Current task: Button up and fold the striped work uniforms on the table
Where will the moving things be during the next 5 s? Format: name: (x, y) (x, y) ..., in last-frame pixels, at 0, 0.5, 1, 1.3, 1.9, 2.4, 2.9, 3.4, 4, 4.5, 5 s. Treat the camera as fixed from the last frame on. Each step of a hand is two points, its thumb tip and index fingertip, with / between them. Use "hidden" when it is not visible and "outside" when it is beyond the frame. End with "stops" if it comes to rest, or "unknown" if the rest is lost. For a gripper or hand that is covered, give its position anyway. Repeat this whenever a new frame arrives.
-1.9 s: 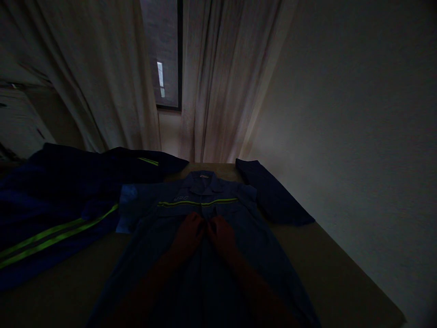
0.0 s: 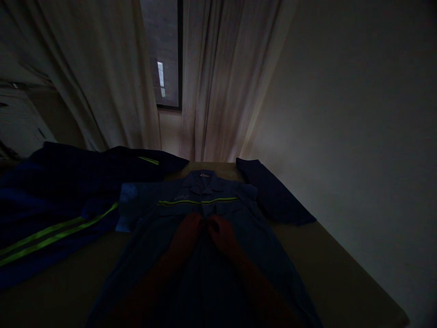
right hand: (210, 226)/(205, 223) (207, 226)/(206, 224) (206, 227)/(207, 226) (209, 226)/(208, 225) (208, 224)/(208, 226) (212, 219)/(211, 219) (212, 219)/(211, 217) (208, 223)/(207, 222) (211, 222)/(203, 221) (207, 225)/(206, 224) (207, 227)/(206, 225)

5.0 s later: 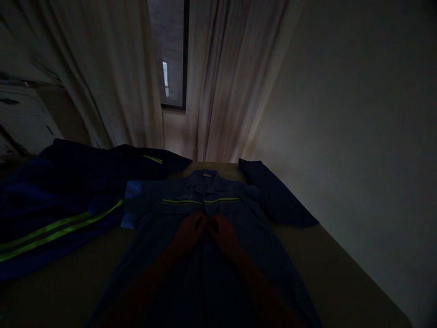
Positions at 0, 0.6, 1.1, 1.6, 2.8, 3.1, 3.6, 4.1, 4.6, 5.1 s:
left hand: (204, 220)/(206, 222) (202, 223)/(207, 222) (208, 222)/(206, 224) (205, 222)/(204, 212) (206, 223)/(209, 222) (206, 225)/(207, 226) (203, 223)/(205, 225) (206, 212)/(210, 207) (200, 255)/(208, 250) (199, 253)/(206, 252)
right hand: (209, 226)/(208, 224) (210, 225)/(209, 223) (209, 226)/(210, 225) (209, 223)/(211, 224) (212, 222)/(210, 222) (212, 222)/(210, 223) (209, 222)/(208, 223) (201, 235)/(208, 231) (212, 249)/(211, 248) (212, 248)/(209, 244)

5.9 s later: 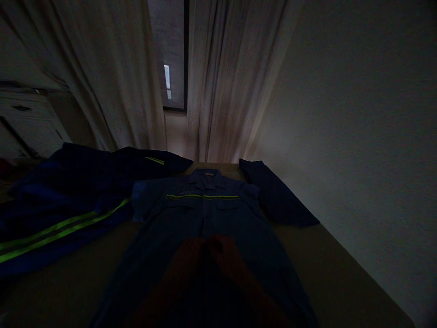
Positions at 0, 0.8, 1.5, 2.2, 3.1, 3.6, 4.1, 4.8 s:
left hand: (200, 249)/(206, 250) (199, 251)/(203, 249) (200, 250)/(202, 252) (200, 250)/(201, 249) (200, 249)/(202, 249) (199, 244)/(203, 239) (202, 308)/(210, 309) unknown
right hand: (209, 245)/(204, 247) (206, 246)/(206, 245) (208, 250)/(206, 250) (204, 247)/(203, 248) (208, 244)/(206, 245) (207, 249)/(214, 254) (217, 305)/(215, 306) (213, 315)/(210, 306)

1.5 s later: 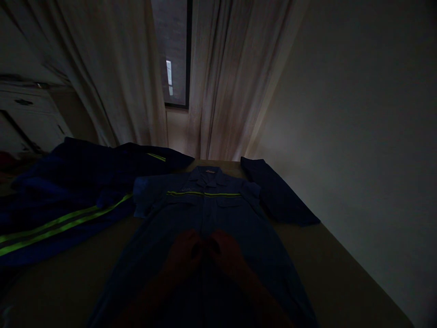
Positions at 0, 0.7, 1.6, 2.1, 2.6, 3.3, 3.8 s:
left hand: (201, 247)/(203, 249) (200, 246)/(201, 246) (201, 246)/(202, 245) (200, 241)/(204, 236) (202, 303)/(210, 304) unknown
right hand: (208, 247)/(207, 247) (205, 243)/(204, 245) (209, 241)/(207, 241) (208, 245)/(214, 251) (217, 301)/(215, 301) (213, 310)/(210, 301) (210, 310)/(209, 310)

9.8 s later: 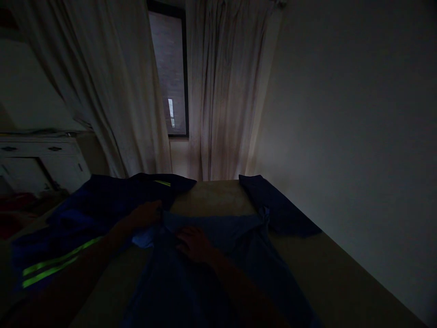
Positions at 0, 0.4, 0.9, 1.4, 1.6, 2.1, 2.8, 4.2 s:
blue short-sleeved work shirt with yellow stripe: (215, 273) (215, 271) (215, 271) (212, 271) (213, 270) (212, 267) (210, 268) (206, 263)
left hand: (165, 214)/(165, 210) (175, 249)/(175, 231) (154, 245)/(162, 232) (191, 230)/(191, 219) (189, 230)/(188, 218) (177, 225)/(177, 216) (177, 224)/(177, 215) (223, 223)/(222, 224)

